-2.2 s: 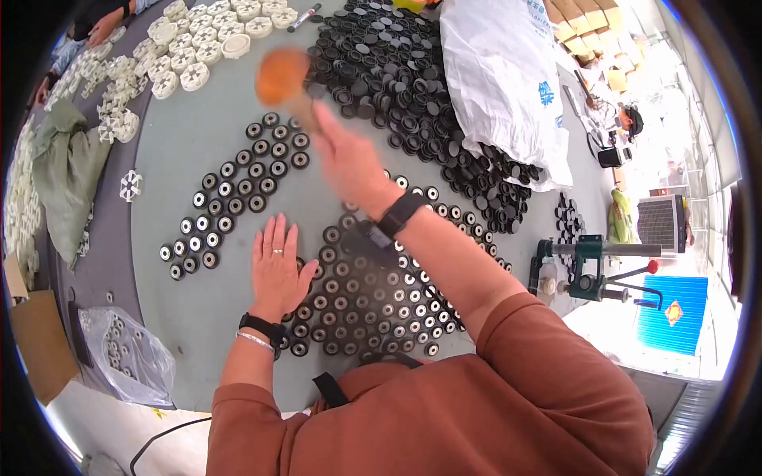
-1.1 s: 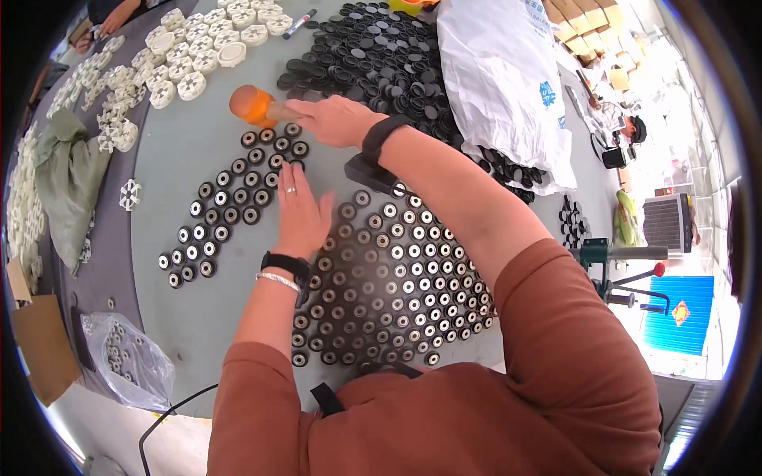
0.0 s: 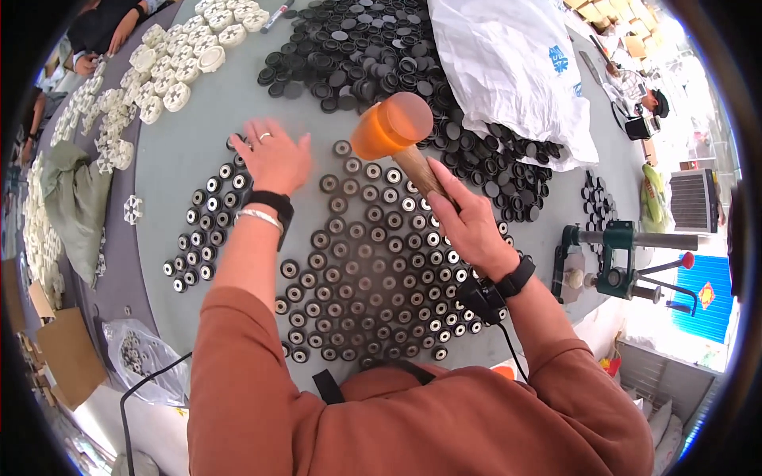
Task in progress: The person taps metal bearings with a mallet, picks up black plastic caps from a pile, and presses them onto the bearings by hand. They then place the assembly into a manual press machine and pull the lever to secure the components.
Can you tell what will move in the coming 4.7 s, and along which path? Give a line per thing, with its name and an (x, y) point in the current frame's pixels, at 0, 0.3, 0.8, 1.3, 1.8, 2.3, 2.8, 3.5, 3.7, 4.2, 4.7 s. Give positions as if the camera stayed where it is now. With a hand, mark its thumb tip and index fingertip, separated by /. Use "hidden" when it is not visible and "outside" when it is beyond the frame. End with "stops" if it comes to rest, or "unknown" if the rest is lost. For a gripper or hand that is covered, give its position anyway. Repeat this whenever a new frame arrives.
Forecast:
orange mallet with wooden handle: (410, 159) (390, 157) (361, 148) (319, 160) (280, 163) (271, 161) (243, 206) (291, 176) (330, 213) (272, 152) (221, 120)
left hand: (301, 134)/(267, 117) (339, 177)/(312, 148) (359, 208)/(342, 174) (313, 194)/(311, 186) (274, 272)/(268, 261) (257, 315)/(250, 309) (259, 314)/(247, 308) (300, 228)/(264, 192) (317, 259)/(297, 223) (265, 295)/(252, 270) (265, 294)/(253, 268)
right hand: (433, 201)/(433, 163) (415, 197)/(413, 160) (387, 193)/(387, 158) (346, 202)/(350, 168) (301, 181)/(293, 151) (295, 195)/(300, 163) (270, 241)/(272, 212) (314, 191)/(321, 175) (354, 230)/(355, 212) (317, 210)/(314, 156) (267, 178)/(262, 133)

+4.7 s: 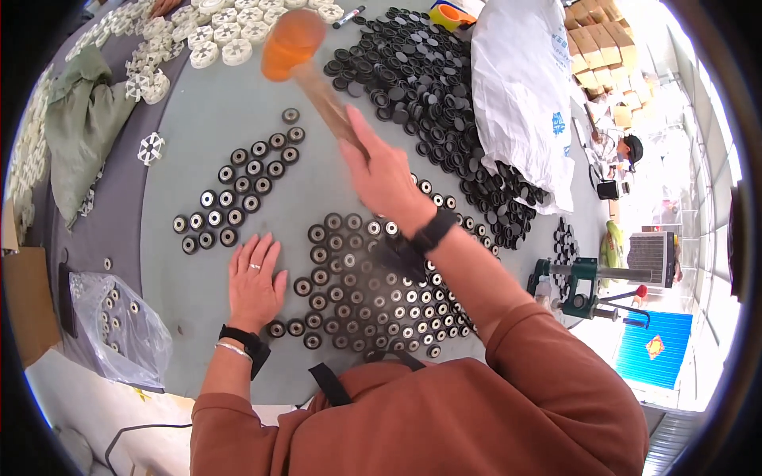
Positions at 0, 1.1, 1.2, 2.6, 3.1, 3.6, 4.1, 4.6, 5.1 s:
orange mallet with wooden handle: (314, 87) (312, 150) (306, 160) (271, 164) (288, 187) (230, 153) (266, 183) (230, 205) (243, 222)
right hand: (341, 156)/(347, 114) (352, 214)/(353, 176) (346, 220)/(347, 185) (316, 212)/(315, 176) (335, 245)/(333, 204) (287, 221)/(283, 174) (318, 246)/(313, 205) (305, 269)/(292, 220) (299, 260)/(288, 221)

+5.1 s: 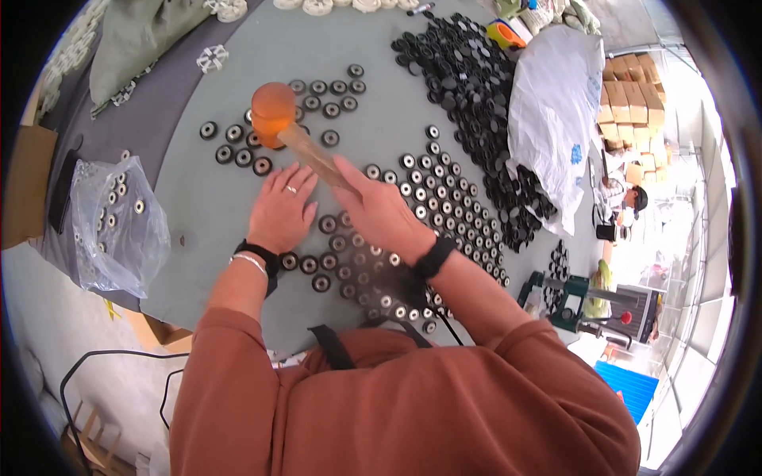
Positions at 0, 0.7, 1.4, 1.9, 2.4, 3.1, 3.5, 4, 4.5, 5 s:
orange mallet with wooden handle: (298, 142) (279, 105) (294, 131) (270, 150) (250, 135) (258, 111) (240, 119) (236, 111) (262, 192) (342, 207)
left hand: (312, 203)/(314, 175) (315, 206)/(315, 178) (282, 236)/(279, 214) (234, 268)/(218, 235) unknown
right hand: (341, 192)/(341, 153) (317, 157)/(317, 120) (335, 210)/(335, 169) (316, 235)/(314, 190) (283, 215)/(282, 171) (284, 165)/(287, 126) (265, 158)/(269, 124) (261, 151)/(266, 119) (301, 244)/(298, 208) (368, 277)/(368, 260)

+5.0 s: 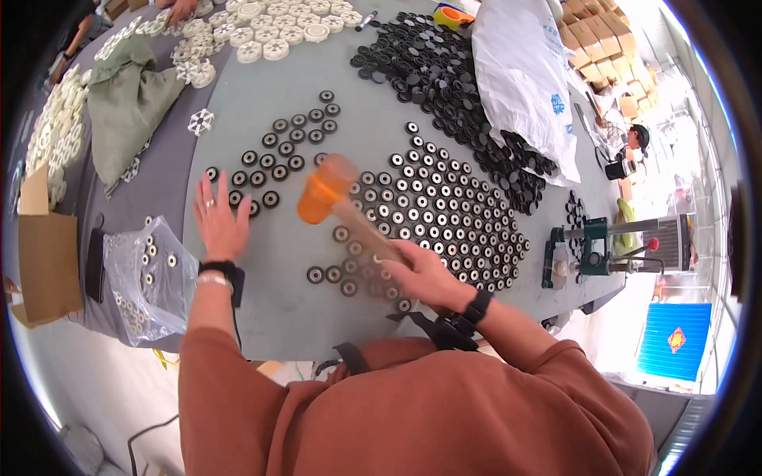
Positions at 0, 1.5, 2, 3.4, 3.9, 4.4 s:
orange mallet with wooden handle: (351, 215) (453, 190) (245, 180) (260, 188) stops
bunch of black wheels with metal bearings: (275, 152) (478, 158) (562, 215) hidden hidden hidden
left hand: (247, 202)/(223, 176) (398, 183)/(392, 161) (280, 239)/(263, 231) (557, 312)/(546, 253) unknown
right hand: (385, 266)/(384, 252) (459, 246)/(451, 237) (579, 264)/(566, 212) unknown

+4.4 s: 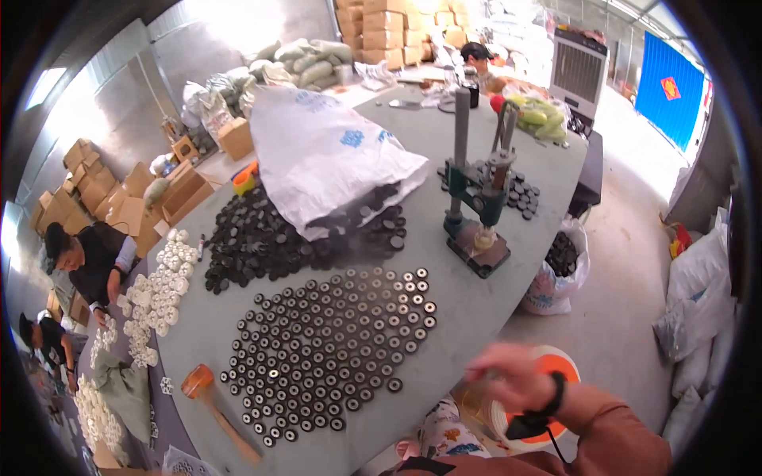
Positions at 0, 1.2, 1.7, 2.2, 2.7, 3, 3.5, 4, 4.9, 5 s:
pile of black plastic caps: (274, 244) (274, 244) (274, 244) (274, 244) (286, 240) (283, 245) (287, 256) (282, 245) (257, 256) (252, 257)
right hand: (490, 389)/(483, 383) (508, 410)/(498, 406) (492, 337)/(497, 333) (412, 269)/(418, 234) (392, 248)/(396, 220) (385, 233)/(388, 224) (433, 259)/(439, 251) (401, 264)/(398, 220) (294, 259)/(304, 243) (278, 244)/(290, 232)

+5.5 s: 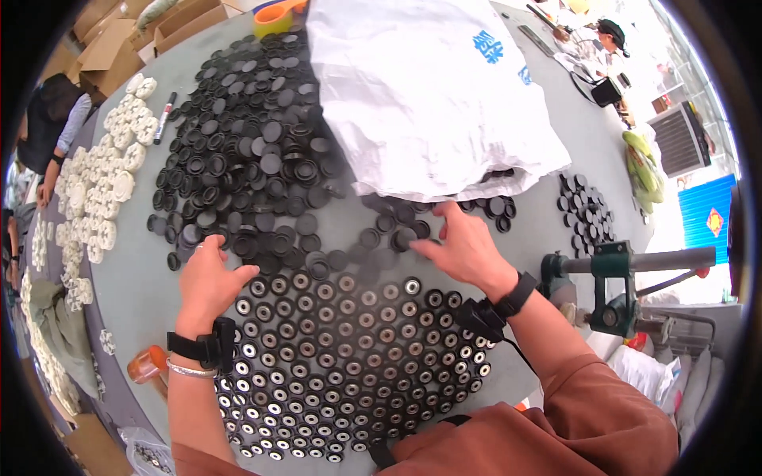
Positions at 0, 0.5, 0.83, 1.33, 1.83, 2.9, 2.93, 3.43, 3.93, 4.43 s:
pile of black plastic caps: (250, 161) (250, 157) (245, 150) (234, 155) (245, 151) (249, 141) (248, 141) (245, 152) (231, 145) (234, 154)
left hand: (250, 270)/(220, 242) (280, 257)/(252, 215) (240, 196)/(222, 185) (276, 243)/(253, 226) (235, 236)/(216, 224) (323, 254)/(333, 221) (310, 249)/(320, 217) (258, 269)/(226, 246) (233, 238)/(205, 220) (365, 387)/(355, 372)
right hand: (418, 244)/(438, 214) (352, 267)/(367, 210) (294, 194)/(321, 146) (296, 228)/(305, 202) (369, 279)/(373, 261) (338, 209)/(368, 188) (329, 205)/(361, 184) (364, 249)/(377, 218) (297, 213)/(303, 177) (327, 193)/(318, 174)

